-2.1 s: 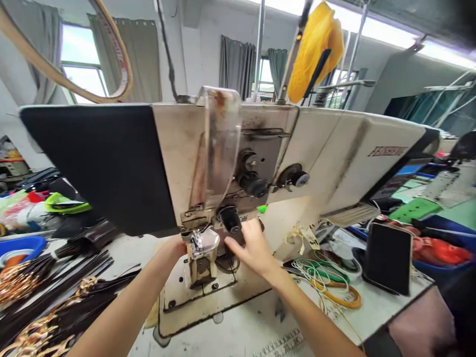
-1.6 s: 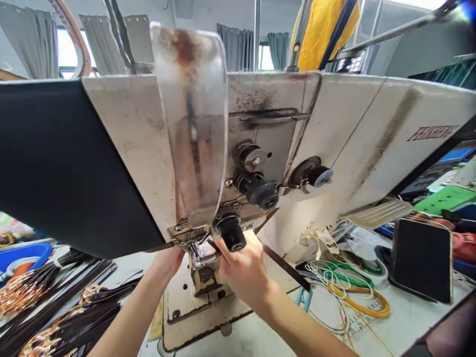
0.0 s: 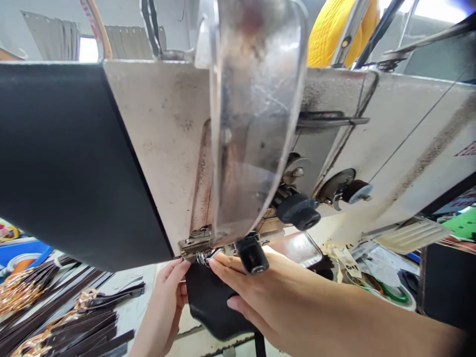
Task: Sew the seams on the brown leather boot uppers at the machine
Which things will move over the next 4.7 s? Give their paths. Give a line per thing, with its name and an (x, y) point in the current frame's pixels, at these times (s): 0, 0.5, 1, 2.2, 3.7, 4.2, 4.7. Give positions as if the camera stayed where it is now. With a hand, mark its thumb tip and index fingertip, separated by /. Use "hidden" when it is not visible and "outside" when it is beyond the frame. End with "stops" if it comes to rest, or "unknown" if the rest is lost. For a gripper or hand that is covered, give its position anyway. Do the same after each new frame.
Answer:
dark brown leather boot upper with strap: (218, 299) (215, 298) (227, 301) (212, 322) (203, 321) (196, 315) (204, 308)
left hand: (195, 257)/(193, 265) (203, 257)/(200, 265) (206, 283)/(213, 300) (209, 287)/(211, 275) outside/(100, 316) (185, 290)/(183, 296) (207, 266)/(192, 297)
right hand: (234, 289)/(220, 269) (231, 289)/(219, 269) (244, 308)/(217, 268) (248, 311)/(221, 291) unknown

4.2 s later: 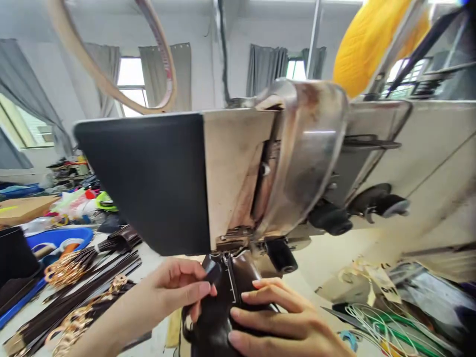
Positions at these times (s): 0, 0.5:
left hand: (215, 283)/(209, 290) (231, 266)/(216, 293)

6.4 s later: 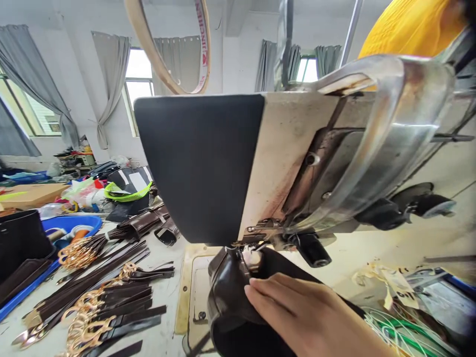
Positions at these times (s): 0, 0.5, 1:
right hand: (282, 293)/(250, 292) (266, 310)/(244, 303) (261, 315)/(241, 302)

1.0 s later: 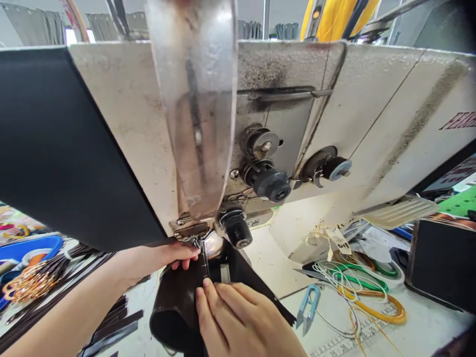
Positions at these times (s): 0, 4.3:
dark brown leather boot upper with strap: (190, 297) (179, 288)
left hand: (202, 251)/(191, 266) (107, 258)/(108, 275)
right hand: (217, 299)/(199, 292) (208, 288)/(193, 281)

